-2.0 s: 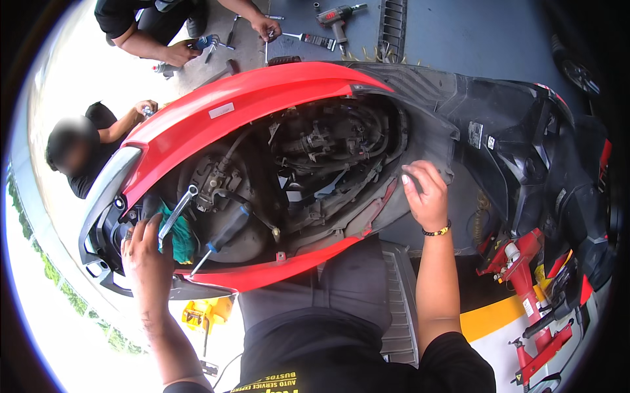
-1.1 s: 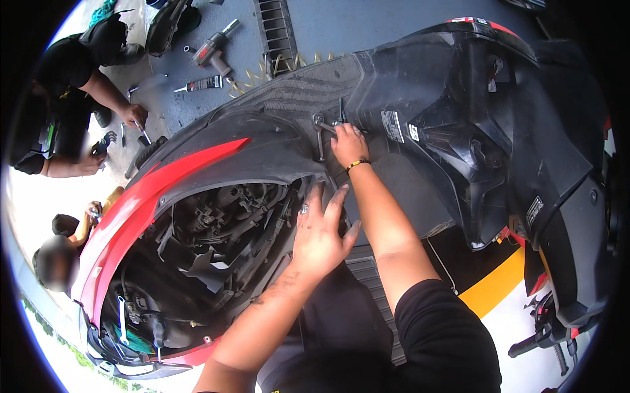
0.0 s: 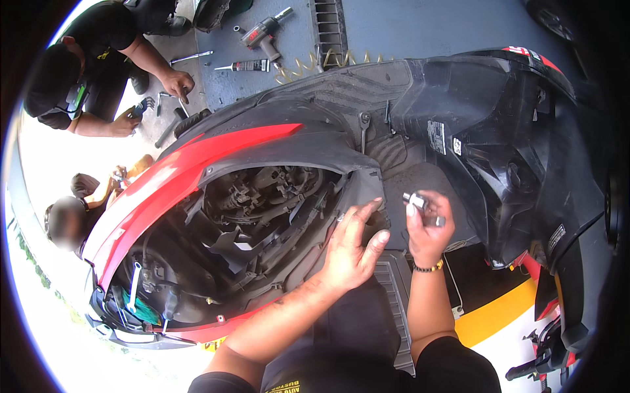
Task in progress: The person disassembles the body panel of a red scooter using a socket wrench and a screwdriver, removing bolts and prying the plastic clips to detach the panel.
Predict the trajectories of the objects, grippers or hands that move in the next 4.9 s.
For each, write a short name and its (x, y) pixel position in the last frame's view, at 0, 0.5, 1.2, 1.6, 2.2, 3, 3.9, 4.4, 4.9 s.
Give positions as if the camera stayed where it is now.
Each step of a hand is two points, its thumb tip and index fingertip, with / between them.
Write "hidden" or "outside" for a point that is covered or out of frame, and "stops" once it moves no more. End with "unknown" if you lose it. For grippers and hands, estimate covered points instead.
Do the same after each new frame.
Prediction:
ratchet wrench with blue-grey handle: (363, 140) (363, 140) (363, 140) (382, 131) (398, 124) (315, 307) (319, 293) (274, 290) (299, 277)
metal socket extension bar: (423, 207) (297, 261) (273, 283) (296, 270) (296, 266) (297, 263) (288, 255) (233, 255) (254, 249)
left hand: (388, 235)/(378, 203) (294, 246)/(295, 243) (274, 259)/(269, 248) (282, 230)/(298, 228) (291, 235)/(299, 229) (288, 225)/(298, 231) (281, 220)/(290, 225) (225, 225)/(249, 222) (244, 232)/(260, 232)
right hand: (409, 204)/(419, 192) (313, 276)/(304, 251) (283, 300)/(292, 251) (414, 166)/(410, 167) (407, 161)/(402, 162) (293, 319)/(325, 312) (297, 306)/(327, 295) (243, 307)/(259, 294) (279, 293)/(280, 264)

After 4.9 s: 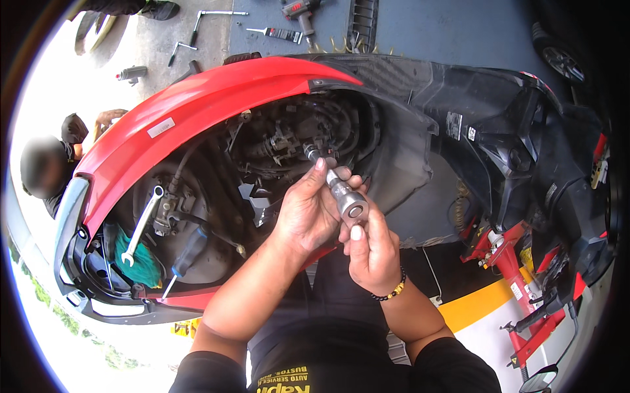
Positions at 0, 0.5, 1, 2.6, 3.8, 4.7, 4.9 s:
ratchet wrench with blue-grey handle: (356, 218) (357, 241) (363, 246) (340, 207) (351, 196) (350, 151) (352, 139)
metal socket extension bar: (331, 177) (341, 191) (350, 192) (362, 164) (360, 160) (368, 168) (369, 174)
left hand: (317, 160)/(335, 162) (330, 175)/(349, 177) (333, 176)/(353, 175) (330, 113)/(331, 103) (307, 131)/(316, 118) (299, 140)/(307, 116) (296, 146)/(305, 120)
right hand: (354, 226)/(358, 193) (366, 250)/(367, 207) (370, 250)/(367, 204) (376, 170)/(368, 172) (378, 179)/(370, 179) (384, 179)/(373, 165) (384, 178)/(369, 170)

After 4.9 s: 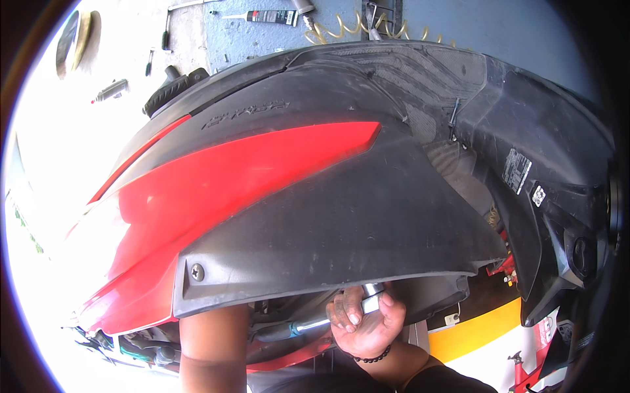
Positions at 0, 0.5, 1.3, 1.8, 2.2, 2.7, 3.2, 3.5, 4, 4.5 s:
ratchet wrench with blue-grey handle: (314, 324) hidden hidden hidden (329, 319) (329, 320) (333, 319) (337, 321) stops
metal socket extension bar: (370, 287) hidden hidden hidden (379, 249) (382, 261) (385, 258) (386, 257) (385, 255) (385, 252)
left hand: (263, 231)/(271, 192) (261, 250)/(271, 211) (262, 252)/(280, 215) (272, 224)/(298, 186) (288, 178)/(323, 142) (307, 180)/(332, 161) (300, 173)/(309, 153) (307, 176)/(318, 154) (299, 174)/(307, 150) (300, 179)/(313, 156)
right hand: (391, 294)/(370, 281) (391, 299)/(368, 298) (374, 314)/(357, 306) (397, 293)/(385, 283) (407, 274)/(399, 240) (413, 265)/(396, 253) (409, 273)/(400, 247) (406, 276)/(392, 245) (404, 279)/(386, 242) (402, 276)/(391, 241)

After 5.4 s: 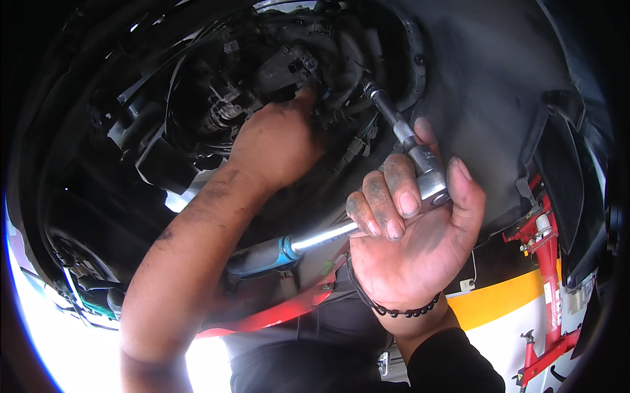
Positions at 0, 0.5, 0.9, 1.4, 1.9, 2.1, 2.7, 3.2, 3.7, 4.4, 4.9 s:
ratchet wrench with blue-grey handle: (323, 236) (327, 243) (325, 242) (335, 245) (343, 243) (344, 239) (324, 246) (332, 249) (327, 251) (305, 257) (155, 236)
metal socket extension bar: (401, 129) (405, 134) (398, 133) (390, 133) (389, 131) (382, 130) (386, 132) (394, 198) (391, 170) (314, 147) (223, 128)
left hand: (319, 130)/(302, 86) (326, 129)/(299, 81) (325, 131)/(300, 93) (346, 137)/(315, 114) (338, 113)/(309, 89) (335, 115)/(311, 90) (287, 74)/(288, 51) (272, 93)/(262, 74) (257, 87)/(250, 70) (241, 125)/(236, 101) (236, 96)/(234, 76)
right hand: (462, 166)/(419, 114) (460, 164)/(424, 119) (452, 163)/(417, 120) (460, 157)/(416, 116) (463, 157)/(409, 117) (461, 152)/(405, 114) (445, 167)/(413, 123) (410, 196)/(386, 174) (413, 194)/(379, 150) (423, 217)/(390, 153) (198, 215)/(223, 154)

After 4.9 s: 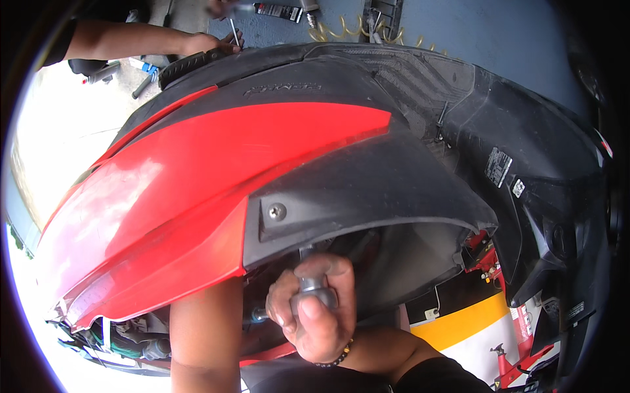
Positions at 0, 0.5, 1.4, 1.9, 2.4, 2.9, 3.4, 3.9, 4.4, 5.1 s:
ratchet wrench with blue-grey handle: (271, 312) (289, 301) (341, 258) (349, 246) (334, 238) (341, 234) (360, 234) (321, 242) (302, 248) (328, 235)
left hand: (262, 189)/(257, 167) (257, 165)/(258, 147) (251, 205)/(262, 196) (243, 199)/(263, 185) (264, 183)/(271, 178) (288, 160)/(288, 180) (285, 173)/(289, 199) (263, 157)/(276, 168) (208, 144)/(244, 133) (238, 189)/(262, 188)
right hand: (308, 302)/(302, 266) (274, 226)/(278, 217) (268, 224)/(272, 207) (254, 201)/(271, 195) (361, 275)/(367, 236) (375, 254)/(395, 252) (399, 239)/(415, 236) (347, 265)/(348, 252) (336, 272)/(334, 253) (363, 251)/(364, 239)

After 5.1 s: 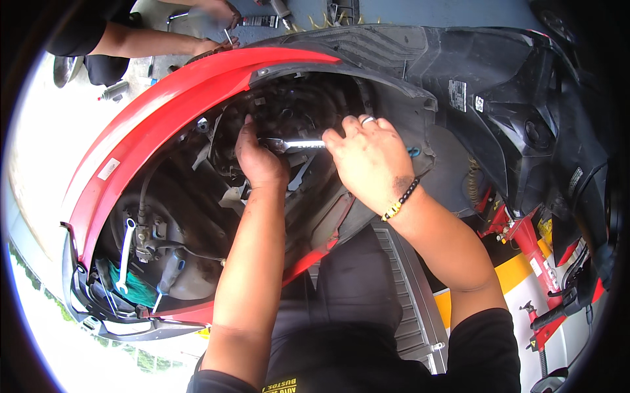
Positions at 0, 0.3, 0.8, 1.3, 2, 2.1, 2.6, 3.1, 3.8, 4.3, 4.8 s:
ratchet wrench with blue-grey handle: (315, 143) (324, 180) (325, 167) (341, 166) (337, 171) (345, 168) (347, 156) (344, 141) (358, 141) (337, 144) (334, 147)
left hand: (247, 122)/(264, 121) (266, 135)/(278, 146) (260, 133)/(276, 134) (284, 138)/(292, 150) (282, 142)/(297, 135) (288, 150)/(303, 142) (281, 145)/(296, 138) (279, 144)/(294, 138) (292, 147)/(306, 140) (273, 142)/(280, 132) (270, 136)/(277, 128)
right hand: (342, 147)/(343, 142) (350, 187)/(352, 180) (354, 173)/(350, 165) (390, 172)/(380, 151) (380, 189)/(382, 165) (384, 179)/(388, 153) (383, 160)/(383, 134) (378, 135)/(371, 79) (401, 146)/(400, 124) (385, 146)/(387, 121) (379, 146)/(367, 122)

